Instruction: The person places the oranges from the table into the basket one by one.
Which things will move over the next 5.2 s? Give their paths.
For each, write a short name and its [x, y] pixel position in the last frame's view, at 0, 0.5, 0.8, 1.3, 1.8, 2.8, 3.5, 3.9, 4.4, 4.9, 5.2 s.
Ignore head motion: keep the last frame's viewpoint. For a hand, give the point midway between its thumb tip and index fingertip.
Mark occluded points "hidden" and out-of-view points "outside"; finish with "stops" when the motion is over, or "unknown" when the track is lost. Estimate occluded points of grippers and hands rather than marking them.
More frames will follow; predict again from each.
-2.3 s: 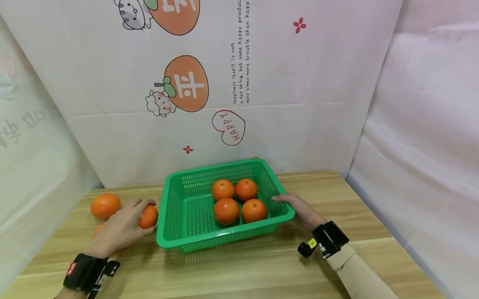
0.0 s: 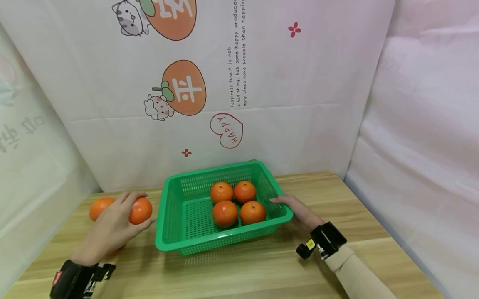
round reddish orange: [139, 211] [143, 212] [144, 213] [146, 212] [157, 205] [166, 204] [174, 200] [178, 197] [184, 197] [186, 193] [187, 193]
left hand: [156, 209] [160, 211] [160, 211] [163, 211] [174, 205] [182, 204] [190, 200] [194, 199] [200, 199] [201, 197] [202, 195]

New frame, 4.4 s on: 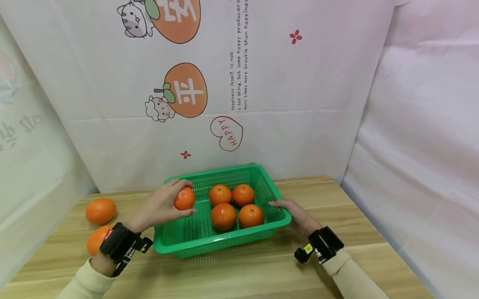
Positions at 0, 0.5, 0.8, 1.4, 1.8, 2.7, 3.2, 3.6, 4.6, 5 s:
round reddish orange: [183, 199] [185, 195] [186, 194] [192, 192] [194, 192] [202, 192] [206, 195] [208, 199] [205, 200] [203, 199]
left hand: [199, 201] [200, 198] [201, 197] [208, 195] [210, 195] [217, 196] [220, 198] [223, 202] [220, 204] [217, 204]

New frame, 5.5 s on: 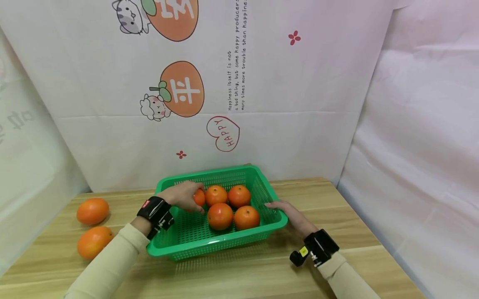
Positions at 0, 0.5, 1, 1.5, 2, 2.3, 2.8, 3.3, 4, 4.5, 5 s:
round reddish orange: [195, 198] [193, 197] [192, 200] [191, 201] [182, 208] stops
left hand: [210, 203] [208, 202] [206, 205] [206, 205] [206, 204] [205, 204] [206, 202] [207, 200] [208, 196] stops

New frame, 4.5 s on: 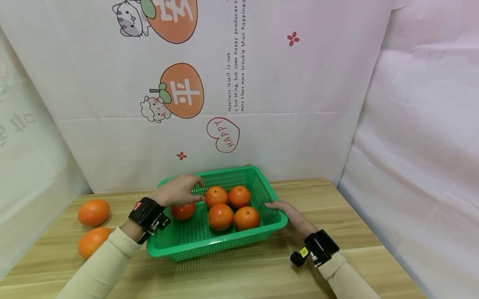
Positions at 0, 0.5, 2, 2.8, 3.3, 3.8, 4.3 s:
left hand: [208, 194] [207, 193] [188, 193] [171, 207] [167, 209] [160, 207] [153, 210]

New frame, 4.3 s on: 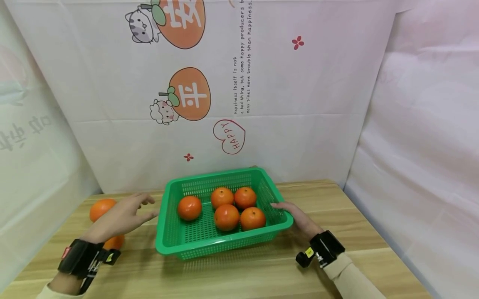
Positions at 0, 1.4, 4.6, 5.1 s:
oval yellowish orange: [109, 241] [109, 241] hidden [130, 229]
left hand: [162, 209] [140, 220] unknown

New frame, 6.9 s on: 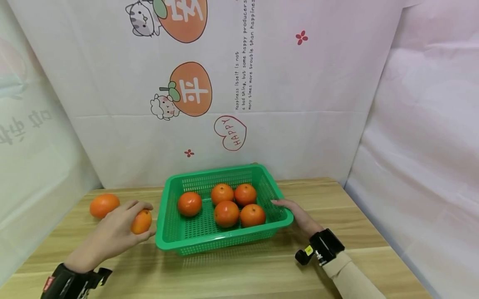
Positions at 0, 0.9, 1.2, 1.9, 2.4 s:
oval yellowish orange: [138, 222] [145, 216] [154, 214] [170, 214] [179, 216]
left hand: [159, 222] [166, 215] [173, 215] [189, 217] [197, 219]

